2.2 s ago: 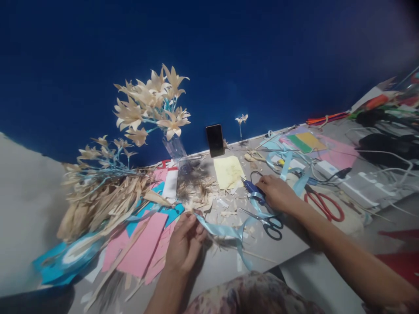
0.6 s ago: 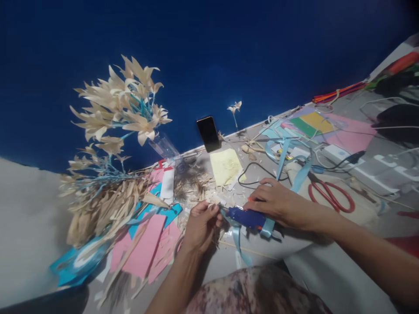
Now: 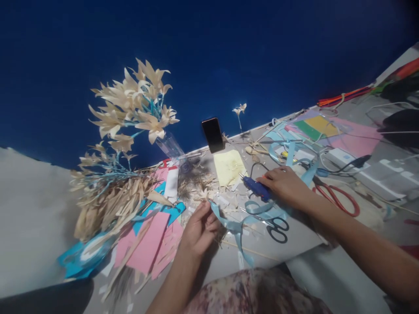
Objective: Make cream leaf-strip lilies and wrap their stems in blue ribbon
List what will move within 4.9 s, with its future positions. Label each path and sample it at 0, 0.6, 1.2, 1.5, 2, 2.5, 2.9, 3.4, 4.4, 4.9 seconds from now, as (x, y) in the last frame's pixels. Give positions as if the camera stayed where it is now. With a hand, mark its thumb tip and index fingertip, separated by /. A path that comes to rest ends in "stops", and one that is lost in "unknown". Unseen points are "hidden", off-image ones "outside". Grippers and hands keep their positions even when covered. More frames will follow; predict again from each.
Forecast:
cream leaf-strip lily on a thin stem: (208, 199) (209, 205) (205, 214) (207, 214) (208, 215) (208, 212) (212, 211) (218, 212) (221, 201) (214, 198)
short light blue ribbon strip: (223, 221) (218, 228) (213, 241) (210, 230) (207, 255) (211, 242) (217, 252) (215, 248) (213, 234) (207, 216)
left hand: (212, 203)/(204, 210) (210, 211)/(209, 212) (208, 219)/(203, 221) (208, 223)/(203, 220) (211, 222)/(207, 221) (211, 222)/(213, 224) (217, 223)/(218, 224) (219, 226)/(218, 224) (219, 227)/(213, 228) (213, 217)/(209, 220)
right hand: (269, 184)/(259, 182) (218, 218)/(218, 222) (211, 222)/(214, 228) (215, 222)/(215, 228) (216, 225)/(219, 231) (217, 223)/(217, 222) (216, 220)/(215, 218) (215, 220)/(221, 220) (219, 215)/(219, 212) (272, 185)/(262, 182)

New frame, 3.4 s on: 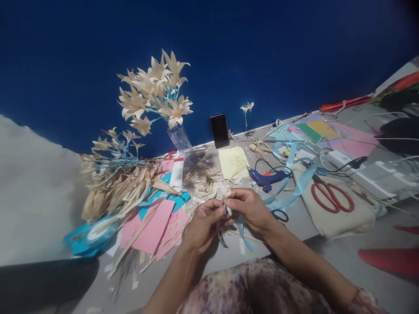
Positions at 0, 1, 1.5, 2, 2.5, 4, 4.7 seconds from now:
blue hot glue gun: (265, 180) (265, 180) (260, 180) (268, 173) (253, 201) (254, 206) (261, 176)
cream leaf-strip lily on a thin stem: (225, 197) (228, 188) (221, 186) (223, 176) (228, 170) (224, 173) (237, 177)
short light blue ribbon strip: (222, 229) (219, 216) (214, 202) (217, 189) (223, 183) (219, 187) (229, 198)
left hand: (226, 209)/(224, 209) (226, 210)/(220, 212) (220, 202)/(216, 205) (224, 188)/(217, 191) (230, 183)/(224, 186) (226, 187)/(217, 190) (237, 195)/(231, 200)
right hand: (224, 203)/(227, 205) (227, 199)/(225, 199) (273, 180)/(264, 177) (276, 178)/(264, 168) (265, 202)/(251, 195) (268, 208)/(254, 200) (248, 183)/(243, 186)

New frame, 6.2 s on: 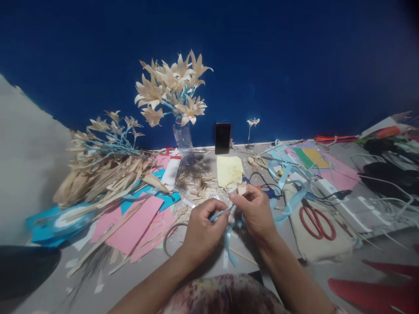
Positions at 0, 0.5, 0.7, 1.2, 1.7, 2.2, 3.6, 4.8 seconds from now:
cream leaf-strip lily on a thin stem: (239, 194) (233, 193) (236, 195) (236, 196) (238, 196) (233, 195) (223, 191) (209, 194)
short light blue ribbon strip: (223, 214) (227, 208) (228, 211) (226, 211) (219, 216) (226, 216) (222, 207) (194, 206)
left hand: (226, 211)/(227, 217) (227, 210)/(222, 215) (230, 214)/(223, 220) (225, 212)/(226, 220) (225, 215)/(222, 221) (230, 218)/(222, 225) (224, 214)/(221, 221) (198, 201)/(201, 203)
right hand: (230, 195)/(242, 201) (239, 198)/(229, 198) (235, 203)/(229, 204) (234, 202)/(230, 205) (229, 202)/(236, 208) (233, 205)/(226, 208) (233, 195)/(230, 199) (212, 202)/(215, 207)

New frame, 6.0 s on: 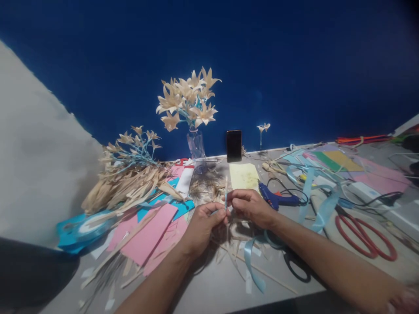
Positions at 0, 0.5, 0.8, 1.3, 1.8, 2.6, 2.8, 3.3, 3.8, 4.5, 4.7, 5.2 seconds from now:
blue hot glue gun: (275, 198) (275, 198) (275, 198) (275, 198) (266, 188) (280, 192) (261, 212) (248, 224) stops
cream leaf-strip lily on a thin stem: (227, 188) (238, 192) (239, 189) (237, 190) (225, 187) (224, 190) (227, 189) (229, 188) stops
short light blue ribbon strip: (227, 205) (232, 209) (231, 211) (228, 211) (210, 205) (212, 203) (211, 205) stops
left hand: (229, 211)/(226, 220) (235, 215)/(235, 221) (234, 213)/(235, 225) (232, 214)/(230, 220) (220, 206)/(219, 208) (220, 206)/(216, 206) (219, 206)/(217, 207) (220, 207)/(219, 208) (221, 207)/(219, 209) (222, 208)/(220, 211) stops
right hand: (231, 203)/(226, 205) (233, 201)/(240, 205) (235, 197)/(243, 202) (233, 196)/(241, 201) (266, 191)/(266, 193) (286, 197)/(277, 187) (272, 213)/(260, 204) (256, 225)/(245, 219) stops

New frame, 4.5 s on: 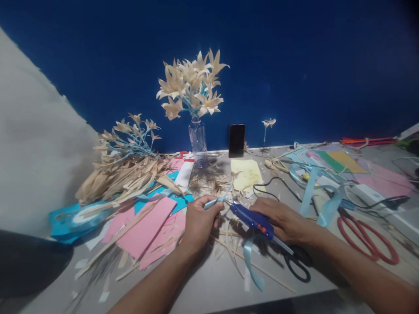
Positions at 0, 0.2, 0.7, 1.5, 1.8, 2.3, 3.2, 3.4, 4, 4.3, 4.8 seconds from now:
blue hot glue gun: (252, 220) (252, 218) (253, 220) (255, 219) (256, 219) (270, 196) (285, 196) stops
cream leaf-strip lily on a thin stem: (233, 184) (233, 184) (233, 184) (234, 184) (234, 184) (232, 180) (233, 179) (234, 178) (233, 180) (241, 183) (248, 185)
short light blue ribbon strip: (215, 201) (214, 202) (215, 202) (214, 202) (214, 202) (215, 200) (216, 200) (217, 198) (218, 198) (222, 203) (226, 208)
long light blue ribbon: (329, 209) (329, 209) (329, 209) (329, 209) (329, 209) (329, 209) (329, 209) (342, 211) (328, 220) (331, 210) (331, 210)
left hand: (224, 203)/(221, 206) (223, 204)/(221, 207) (224, 204)/(221, 208) (225, 204)/(220, 208) (224, 204)/(220, 208) (225, 201)/(219, 205) (225, 200)/(218, 202) (227, 201)/(219, 202) (231, 202)/(220, 202) (233, 205)/(226, 207) (237, 209)/(230, 213)
right hand: (259, 222)/(248, 217) (259, 221)/(248, 218) (260, 222)/(249, 218) (260, 224)/(250, 220) (260, 224)/(250, 220) (283, 200)/(269, 189) (310, 181)/(307, 181) (322, 178)/(317, 180) (320, 192)/(312, 187) (253, 201)/(246, 198) (239, 194)/(248, 205)

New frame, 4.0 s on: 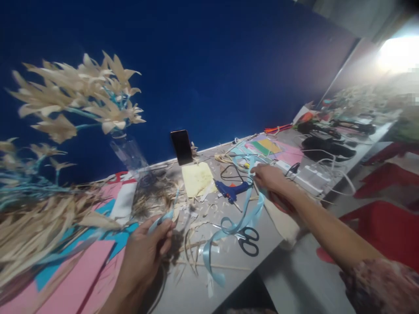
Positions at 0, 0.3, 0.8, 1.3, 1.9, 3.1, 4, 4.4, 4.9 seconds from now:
cream leaf-strip lily on a thin stem: (177, 194) (185, 194) (190, 195) (190, 191) (191, 197) (186, 194) (183, 196) (182, 194) (188, 194)
short light blue ribbon strip: (162, 220) (167, 224) (170, 228) (173, 229) (174, 225) (175, 221) (172, 223) (169, 224) (174, 227)
left hand: (178, 218)/(168, 222) (178, 222)/(173, 226) (181, 225)/(178, 230) (183, 225)/(180, 233) (182, 226)/(179, 233) (179, 225)/(177, 234) (177, 224)/(173, 234) (176, 224)/(175, 230) (178, 224)/(183, 223)
right hand: (256, 177)/(251, 175) (197, 210)/(193, 208) (180, 209)/(195, 214) (182, 204)/(196, 207) (183, 201)/(185, 208) (183, 215)/(190, 219) (179, 224)/(192, 225) (179, 215)/(183, 223) (182, 213)/(193, 220)

